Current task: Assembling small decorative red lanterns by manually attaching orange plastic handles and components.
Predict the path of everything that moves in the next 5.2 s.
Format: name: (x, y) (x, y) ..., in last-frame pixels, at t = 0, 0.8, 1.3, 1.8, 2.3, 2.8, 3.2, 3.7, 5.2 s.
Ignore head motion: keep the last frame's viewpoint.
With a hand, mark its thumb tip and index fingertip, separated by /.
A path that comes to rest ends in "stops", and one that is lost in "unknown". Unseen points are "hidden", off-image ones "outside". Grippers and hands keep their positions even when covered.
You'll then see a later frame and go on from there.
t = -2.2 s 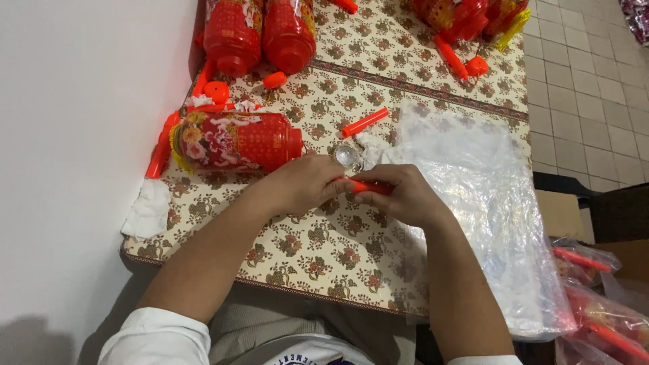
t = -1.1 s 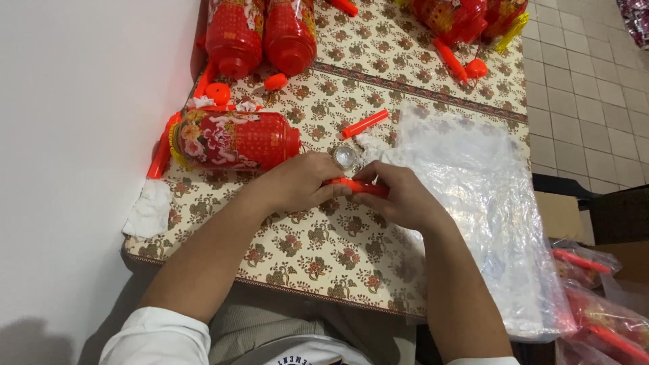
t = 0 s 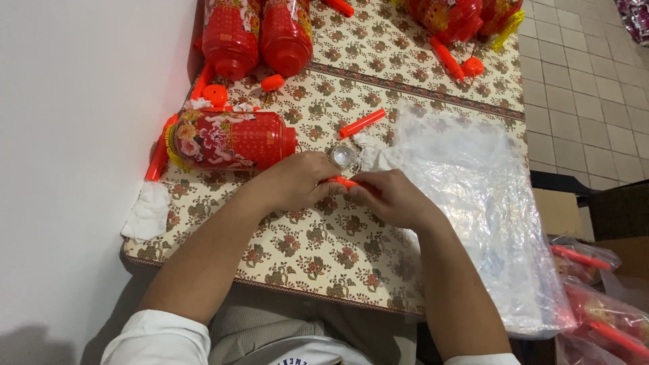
orange handle tube: (365, 188) (365, 188) (360, 186) (362, 187) (367, 188) (367, 185) (370, 176) (375, 172) (374, 178)
orange conical handle cap: (337, 179) (337, 181) (336, 180) (334, 181) (331, 185) (309, 219) stops
blue battery: hidden hidden hidden hidden hidden hidden hidden (337, 182) (327, 171)
left hand: (346, 187)/(335, 187) (349, 190)/(342, 183) (347, 188)/(339, 182) (348, 192)/(338, 189) (340, 198)/(337, 184) (346, 156)/(354, 175) (354, 159)/(361, 176) (351, 164)/(352, 176) (352, 180)/(352, 174)
right hand: (349, 192)/(346, 190) (348, 194)/(347, 185) (354, 187)/(347, 183) (350, 195)/(345, 185) (361, 200)/(359, 181) (361, 190)/(356, 178) (358, 185)/(370, 155) (365, 176)/(385, 135) (356, 189)/(356, 175)

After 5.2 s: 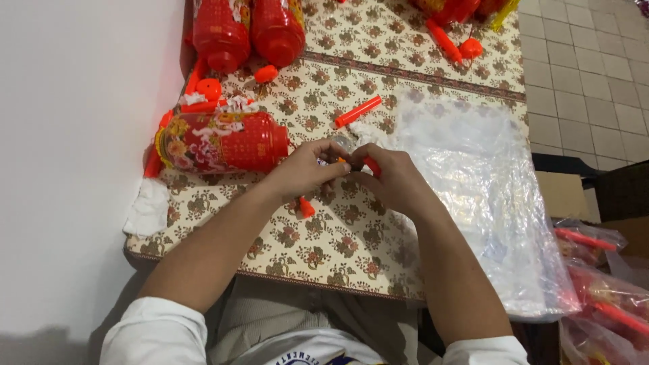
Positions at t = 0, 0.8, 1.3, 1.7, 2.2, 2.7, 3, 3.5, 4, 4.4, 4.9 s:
orange handle tube: (371, 165) (375, 166) (380, 161) (387, 161) (386, 162) (384, 162) (385, 161) (382, 165) (384, 162) (387, 158) (382, 162)
blue battery: (323, 160) (326, 151) (333, 144) (343, 153) (344, 152) (334, 154) (331, 153) (336, 152) (340, 150) (336, 153) (344, 153)
black and orange battery: (347, 161) (354, 163) (357, 152) (359, 157) (360, 156) (358, 157) (360, 156) (358, 167) (358, 159) (360, 156) (353, 158)
left hand: (349, 168)/(349, 162) (340, 160)/(333, 156) (347, 156)/(337, 139) (353, 167)/(344, 154) (350, 166)/(346, 154) (352, 161)/(336, 150) (352, 161)/(334, 156) (334, 154)/(349, 153) (342, 157)/(349, 151) (340, 167)/(350, 159) (344, 161)/(355, 152)
right hand: (354, 177)/(353, 163) (354, 171)/(353, 156) (352, 163)/(352, 145) (355, 165)/(366, 146) (357, 161)/(363, 147) (353, 166)/(363, 149) (355, 165)/(361, 147) (348, 176)/(363, 163) (359, 168)/(364, 160) (358, 163)/(362, 152) (350, 169)/(358, 153)

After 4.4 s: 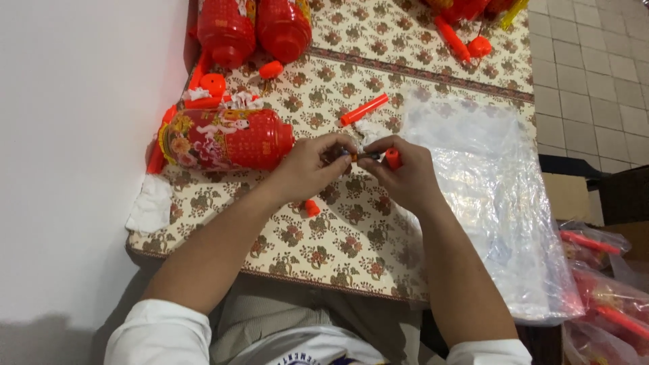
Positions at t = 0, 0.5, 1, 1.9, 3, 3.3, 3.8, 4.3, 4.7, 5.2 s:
orange handle tube: (392, 158) (387, 162) (385, 164) (397, 162) (368, 139) (360, 152) (356, 163) (353, 170) stops
blue battery: (341, 153) (349, 153) (350, 154) (351, 157) hidden hidden hidden (315, 147) (313, 147) (310, 144)
black and orange battery: (365, 156) (358, 159) (356, 161) (359, 161) (337, 136) (337, 141) (336, 129) (336, 131) (335, 128) (331, 126)
left hand: (345, 167)/(355, 159) (349, 162)/(360, 152) (353, 166)/(363, 138) (356, 168)/(365, 147) (335, 132)/(335, 123) (335, 135)/(329, 130) (326, 136)/(349, 118) (345, 143)/(336, 124) (345, 143)/(346, 122) (339, 139)/(339, 118)
right hand: (362, 163)/(367, 152) (355, 168)/(363, 153) (347, 171)/(358, 153) (359, 169)/(377, 157) (380, 143)/(363, 137) (363, 158)/(353, 148) (358, 168)/(349, 159) (354, 175)/(345, 168) (353, 178)/(342, 167) (354, 173)/(346, 161)

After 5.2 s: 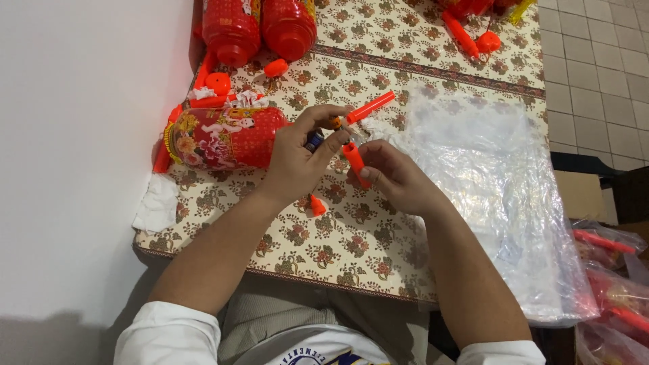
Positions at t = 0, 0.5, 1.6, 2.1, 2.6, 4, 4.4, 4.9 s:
orange handle tube: (357, 165) (357, 164) (356, 167) (358, 164) (361, 160) (371, 165) (376, 166) (379, 160)
orange conical handle cap: (316, 206) (316, 206) (316, 206) (316, 206) (316, 206) (339, 162) (343, 157) (346, 153)
blue battery: (314, 141) (317, 143) hidden (331, 129) (354, 138) hidden hidden hidden
left hand: (344, 135)/(344, 115) (347, 137)/(349, 113) (346, 138)/(360, 127) (342, 132)/(338, 119) (355, 150)/(353, 109) (343, 173)/(345, 156) (351, 167)/(353, 158) (349, 159)/(349, 164)
right hand: (359, 171)/(351, 158) (356, 170)/(350, 153) (358, 172)/(348, 155) (358, 170)/(350, 152) (359, 165)/(351, 147) (368, 174)/(357, 155) (370, 175)/(360, 157) (371, 172)/(370, 154)

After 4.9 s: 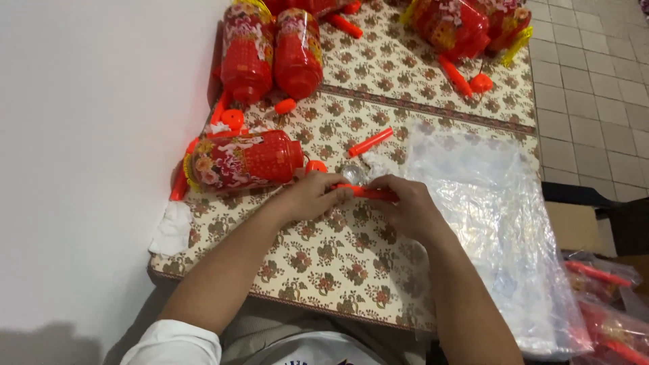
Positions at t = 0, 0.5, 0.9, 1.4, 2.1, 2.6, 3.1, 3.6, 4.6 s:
orange handle tube: (377, 194) (373, 198) (375, 196) (366, 194) (365, 194) (364, 198) (375, 199) (364, 195) (372, 199)
left hand: (349, 194)/(349, 197) (345, 198)/(350, 192) (349, 197)/(352, 188) (346, 201)/(351, 189) (354, 203)/(357, 191) (351, 208)/(354, 198) (352, 205)/(355, 195) stops

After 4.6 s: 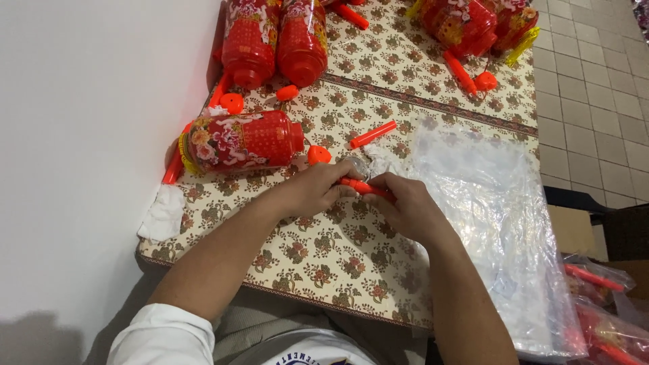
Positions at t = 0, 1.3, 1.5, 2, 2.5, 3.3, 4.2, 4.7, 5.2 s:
red decorated lantern: (241, 141) (241, 141) (241, 141) (241, 141) (241, 141) (314, 181) (319, 187) (315, 189) (308, 191)
orange handle tube: (374, 191) (365, 191) (367, 190) (369, 190) (380, 179) (397, 169) (397, 171) (394, 175) (391, 175)
orange conical handle cap: (348, 182) (348, 185) (349, 185) (354, 185) (365, 173) (394, 152) (394, 154) (391, 160) (388, 159)
orange rounded plastic cover: (318, 155) (318, 155) (318, 155) (323, 159) (327, 162) (371, 117) (376, 124) (372, 129) (366, 132)
left hand: (355, 192)/(356, 188) (354, 195)/(354, 189) (356, 197)/(358, 188) (356, 192)/(358, 184) (313, 175)/(309, 123) (327, 169)/(330, 128) (330, 173)/(336, 133) (323, 166)/(336, 138) (310, 165)/(330, 139)
right hand: (366, 198)/(368, 188) (361, 196)/(361, 195) (366, 198)/(364, 194) (370, 196)/(368, 193) (381, 189)/(376, 180) (403, 174)/(384, 175) (404, 175)/(384, 179) (401, 181)/(380, 179) (396, 182)/(378, 183)

